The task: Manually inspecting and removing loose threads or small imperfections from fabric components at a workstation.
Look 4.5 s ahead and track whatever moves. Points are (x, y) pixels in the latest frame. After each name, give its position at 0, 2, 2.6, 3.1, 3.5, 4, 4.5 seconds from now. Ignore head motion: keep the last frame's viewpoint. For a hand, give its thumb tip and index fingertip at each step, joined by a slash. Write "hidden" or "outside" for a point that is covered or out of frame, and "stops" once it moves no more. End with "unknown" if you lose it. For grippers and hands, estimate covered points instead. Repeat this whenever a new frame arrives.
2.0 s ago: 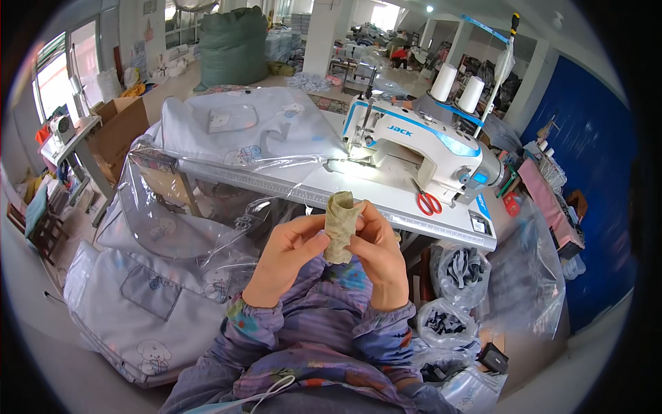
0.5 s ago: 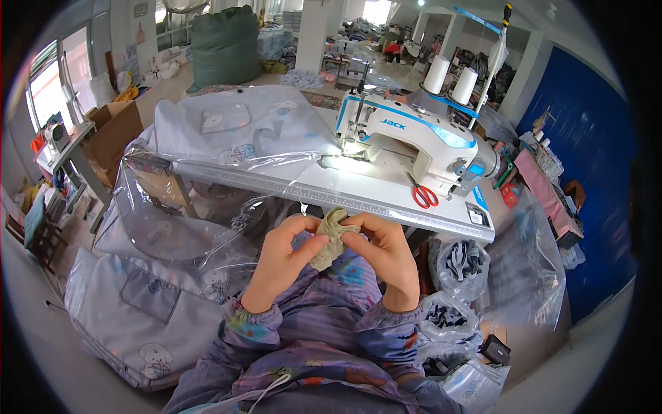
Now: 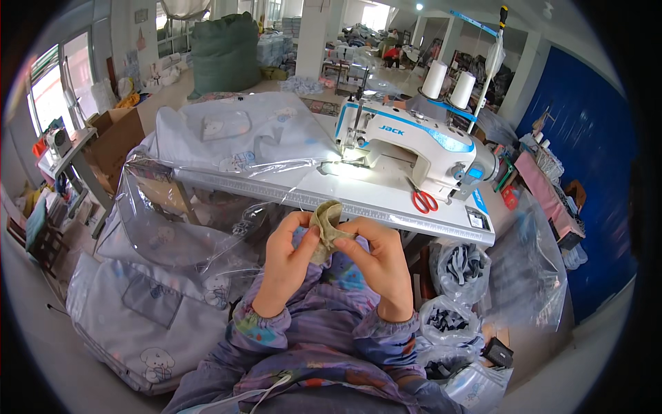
folded beige paper tissue: (325, 232) (276, 209) (280, 210) stops
ragged beige tissue piece: hidden (428, 335) (426, 363) (422, 392) (462, 355) (455, 364) (453, 371)
left hand: (316, 229)/(317, 222) (259, 208)/(264, 200) (277, 223)/(268, 201) (275, 222)/(268, 202) (278, 216)/(269, 203) (283, 225)/(270, 202) (267, 210)/(276, 205)
right hand: (338, 242)/(337, 234) (436, 338)/(434, 333) outside/(445, 413) outside (471, 363)/(469, 350) (452, 357)/(457, 352) (444, 372)/(447, 351)

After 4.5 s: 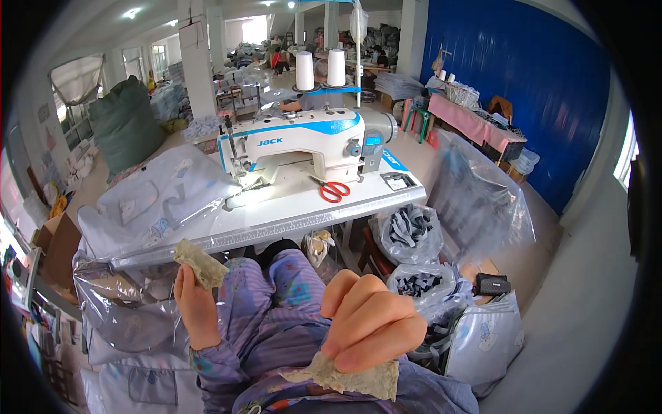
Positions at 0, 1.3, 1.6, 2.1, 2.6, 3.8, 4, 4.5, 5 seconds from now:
ragged beige tissue piece: (352, 376) (342, 385) (343, 369) (317, 215) (363, 375) (402, 381) (361, 293) (390, 345) (394, 345)
left hand: (186, 268)/(194, 260) (183, 268)/(194, 260) (185, 269)/(193, 259) (184, 269)/(189, 257) (206, 277)/(193, 261) (197, 270)/(195, 260) (185, 267)/(191, 255) stops
right hand: (343, 378)/(331, 359) (331, 380)/(331, 371) (328, 361)/(330, 347) (333, 196)/(327, 182) (331, 393)/(327, 349) (397, 401)/(377, 396) (376, 293)/(377, 276) (388, 351)/(392, 318) (395, 354)/(396, 332)

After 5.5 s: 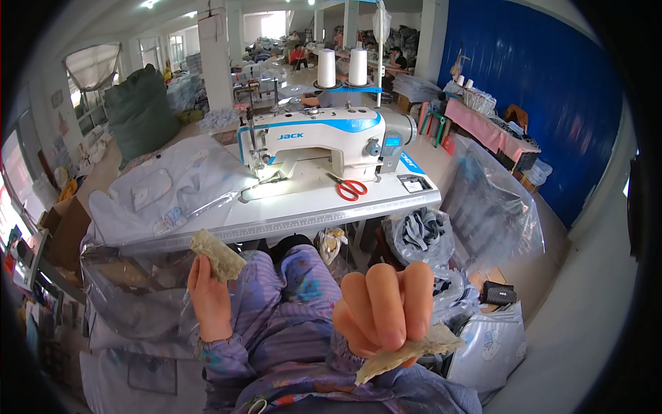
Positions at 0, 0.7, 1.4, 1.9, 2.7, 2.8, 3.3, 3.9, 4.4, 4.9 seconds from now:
ragged beige tissue piece: (410, 350) (402, 363) (366, 341) (286, 387) (335, 391) (330, 381) (340, 381) (348, 384) (346, 396) (369, 284)
left hand: (198, 260)/(204, 248) (199, 260)/(205, 250) (200, 261)/(205, 251) (216, 265)/(209, 254) (214, 260)/(215, 252) (208, 259)/(215, 252) (208, 258)/(216, 251) (215, 259)/(215, 248) (211, 260)/(212, 249) (203, 256)/(211, 245)
right hand: (411, 361)/(418, 328) (424, 365)/(409, 347) (353, 370)/(375, 328) outside/(325, 403) (394, 404)/(380, 404) (413, 403)/(400, 401) (389, 410)/(368, 410) outside outside (374, 311)/(379, 301)

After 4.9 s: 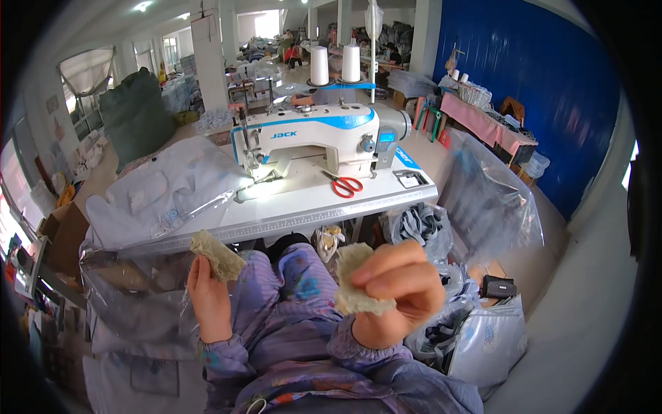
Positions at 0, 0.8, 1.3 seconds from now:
ragged beige tissue piece: (358, 282) (365, 367) (362, 369)
left hand: (199, 257)/(207, 246) (208, 261)/(209, 250) (218, 263)/(209, 250)
right hand: (362, 308)/(368, 298) (381, 392)/(378, 383) (379, 397)/(377, 387)

